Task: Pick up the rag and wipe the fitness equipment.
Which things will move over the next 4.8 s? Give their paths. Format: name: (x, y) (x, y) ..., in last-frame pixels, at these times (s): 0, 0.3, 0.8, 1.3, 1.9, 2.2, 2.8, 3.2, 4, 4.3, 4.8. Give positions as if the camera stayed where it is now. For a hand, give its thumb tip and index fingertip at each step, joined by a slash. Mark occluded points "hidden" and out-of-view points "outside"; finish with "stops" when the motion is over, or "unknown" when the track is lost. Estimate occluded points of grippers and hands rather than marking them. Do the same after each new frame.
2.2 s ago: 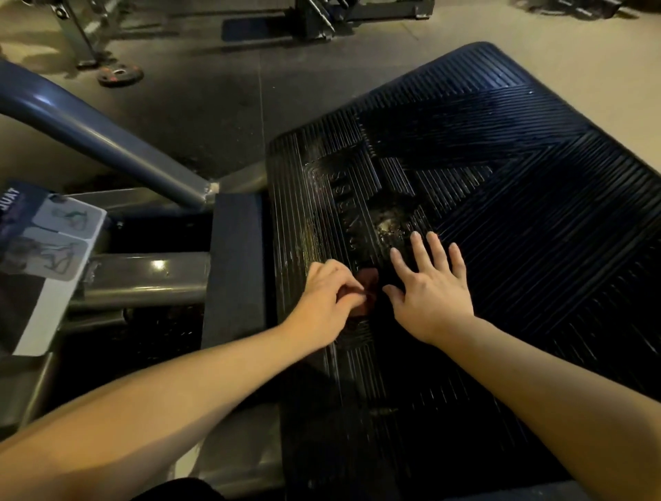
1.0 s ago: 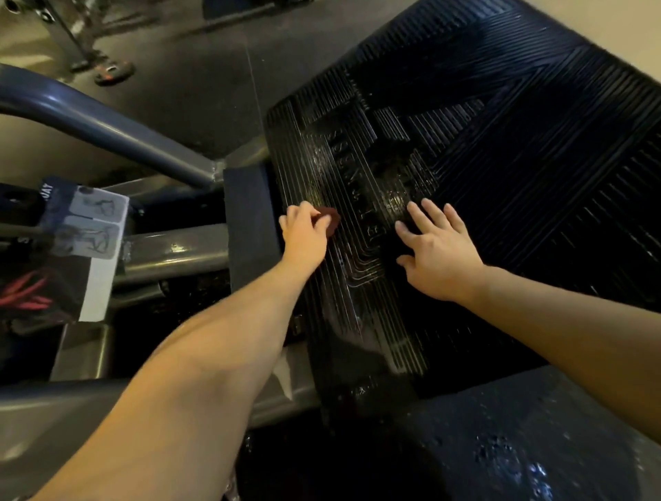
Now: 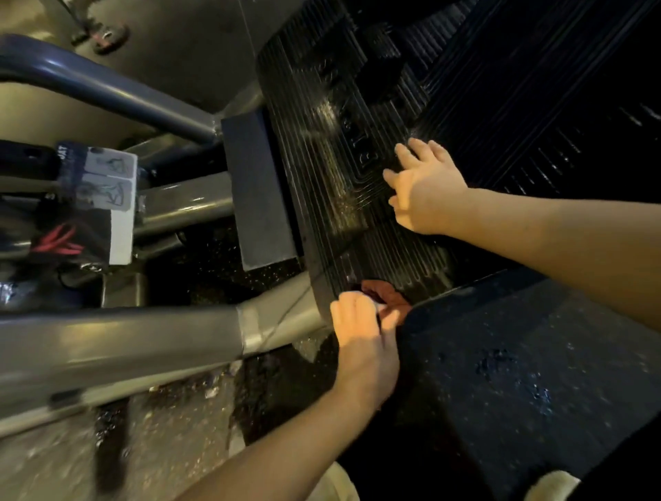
dark red rag: (384, 297) (364, 247) (352, 296) (340, 287) (314, 174) (300, 138) (324, 211) (303, 135) hidden hidden hidden
left hand: (389, 313)/(378, 303) (357, 248)/(351, 251) (345, 299)/(344, 305) (336, 289)/(331, 296) (302, 170)/(293, 172) (287, 133)/(282, 138) (314, 207)/(311, 209) (294, 133)/(287, 136) unknown
right hand: (392, 202)/(388, 166) (390, 199)/(386, 167) (383, 227)/(379, 190) (376, 239)/(370, 204) (373, 234)/(367, 202) stops

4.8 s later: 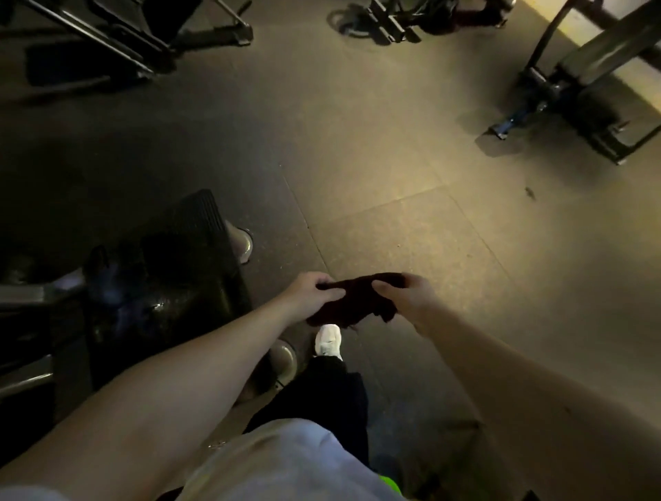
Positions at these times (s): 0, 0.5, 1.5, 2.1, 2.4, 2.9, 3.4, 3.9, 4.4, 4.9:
dark red rag: (357, 299) (361, 134) (154, 76) (71, 153) (43, 164) (44, 236) (104, 317) (100, 264) (110, 308) (104, 282)
left hand: (344, 290)/(341, 290) (355, 119)/(350, 124) (144, 84)/(144, 84) (78, 148)/(83, 163) (51, 161)/(56, 175) (58, 223)/(65, 232) (118, 283)/(133, 295) (121, 276)/(132, 286) (122, 268)/(133, 279) (122, 268)/(132, 278)
right hand: (373, 286)/(381, 289) (376, 124)/(383, 131) (137, 74)/(139, 77) (62, 160)/(75, 169) (35, 174)/(47, 180) (37, 247)/(49, 249) (103, 312)/(108, 317) (97, 257)/(103, 259) (109, 304)/(111, 308) (99, 278)/(105, 281)

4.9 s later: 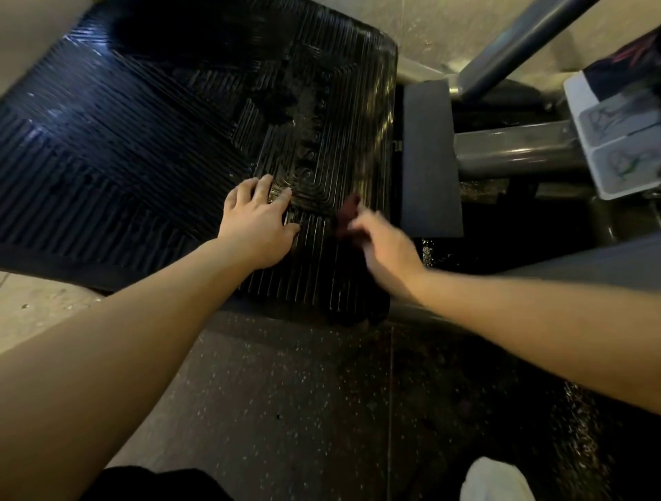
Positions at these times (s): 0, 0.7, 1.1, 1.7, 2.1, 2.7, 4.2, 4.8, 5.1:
dark red rag: (348, 217) (371, 178) (357, 223) (328, 187) (317, 246) (300, 266) (284, 138) (255, 234) (253, 203)
left hand: (299, 220)/(287, 184) (299, 224)/(288, 188) (288, 216)/(287, 187) (268, 219)/(266, 182) (252, 213)/(244, 178) (230, 206)/(224, 170) (229, 192)/(216, 158) (222, 195)/(213, 161) (180, 231)/(155, 189)
right hand: (359, 238)/(349, 227) (376, 194)/(372, 186) (368, 255)/(357, 244) (340, 213)/(334, 205) (334, 254)/(315, 249) (306, 291)/(289, 286) (287, 142)/(283, 137) (255, 258)/(241, 235) (263, 209)/(252, 199)

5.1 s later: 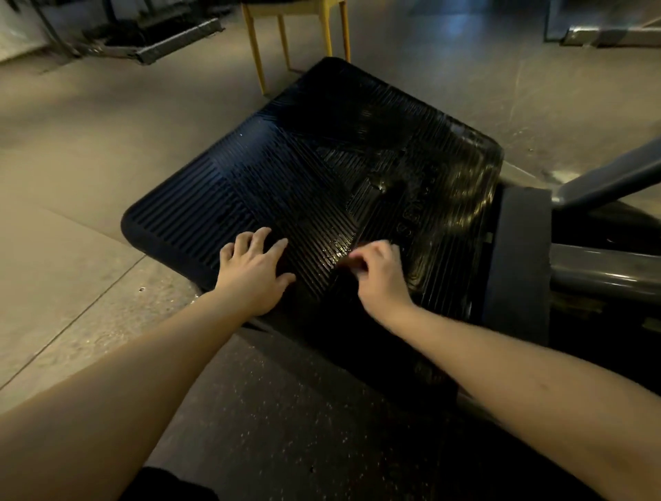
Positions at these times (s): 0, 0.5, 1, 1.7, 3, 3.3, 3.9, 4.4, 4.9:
dark red rag: (353, 262) (333, 288) (361, 171) (301, 318) (259, 180) (222, 133) (243, 149) (267, 152) (250, 110)
left hand: (293, 271)/(284, 234) (291, 253)/(275, 219) (292, 253)/(279, 218) (264, 256)/(262, 223) (218, 192)/(199, 165) (215, 191)/(195, 162) (233, 181)/(208, 154) (242, 180)/(208, 154) (249, 180)/(212, 153)
right hand: (360, 270)/(353, 259) (327, 310)/(323, 281) (361, 173)/(367, 162) (295, 344)/(285, 310) (267, 194)/(256, 180) (223, 145)/(215, 132) (250, 159)/(240, 147) (282, 169)/(267, 156) (253, 111)/(248, 101)

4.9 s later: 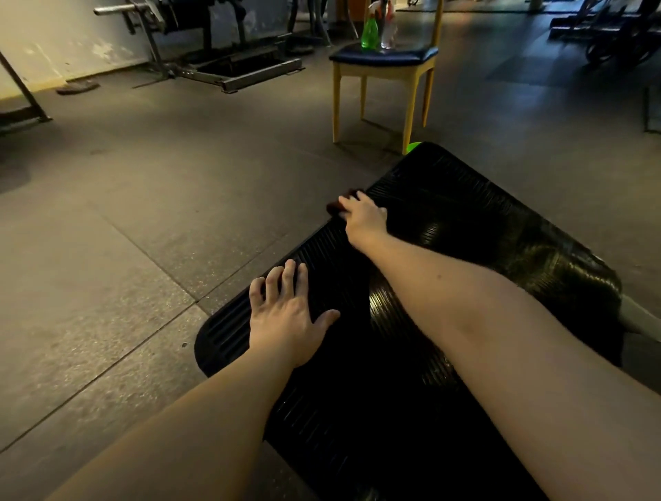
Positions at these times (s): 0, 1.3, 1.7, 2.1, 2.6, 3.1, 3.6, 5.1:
dark red rag: (342, 204) (421, 297) (459, 255) (362, 359) (318, 496) (327, 434) (281, 412) (219, 330)
left hand: (336, 302)/(299, 258) (334, 303)/(297, 259) (334, 302)/(297, 258) (326, 303)/(297, 261) (244, 366)/(226, 331) (228, 368)/(201, 334) (208, 368)/(200, 337) (207, 373)/(196, 334)
right hand: (346, 207)/(341, 193) (432, 315)/(421, 296) (461, 266)/(457, 250) (358, 392)/(344, 369) outside (337, 463)/(317, 439) (307, 423)/(282, 407) (237, 353)/(217, 342)

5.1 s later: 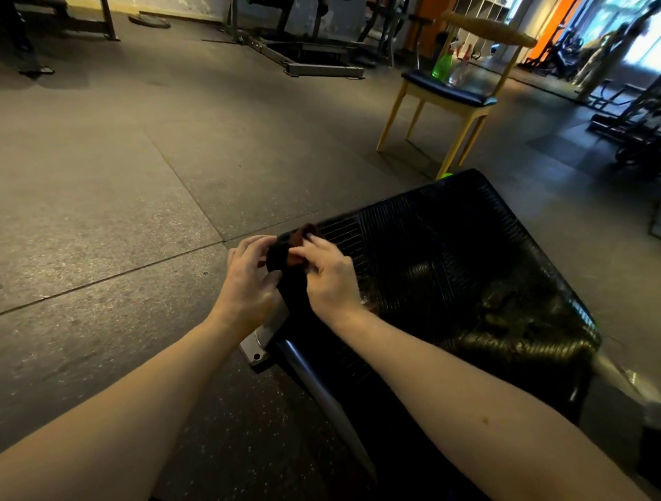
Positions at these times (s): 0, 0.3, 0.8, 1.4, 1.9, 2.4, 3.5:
dark red rag: (299, 244) (298, 243) (199, 104) outside outside outside (473, 153)
left hand: (273, 278)/(276, 243) (272, 280)/(275, 242) (191, 57)/(247, 65) outside outside outside (471, 149)/(470, 150)
right hand: (309, 267)/(293, 253) (302, 265)/(286, 254) (268, 87)/(207, 78) outside outside outside (475, 153)/(479, 159)

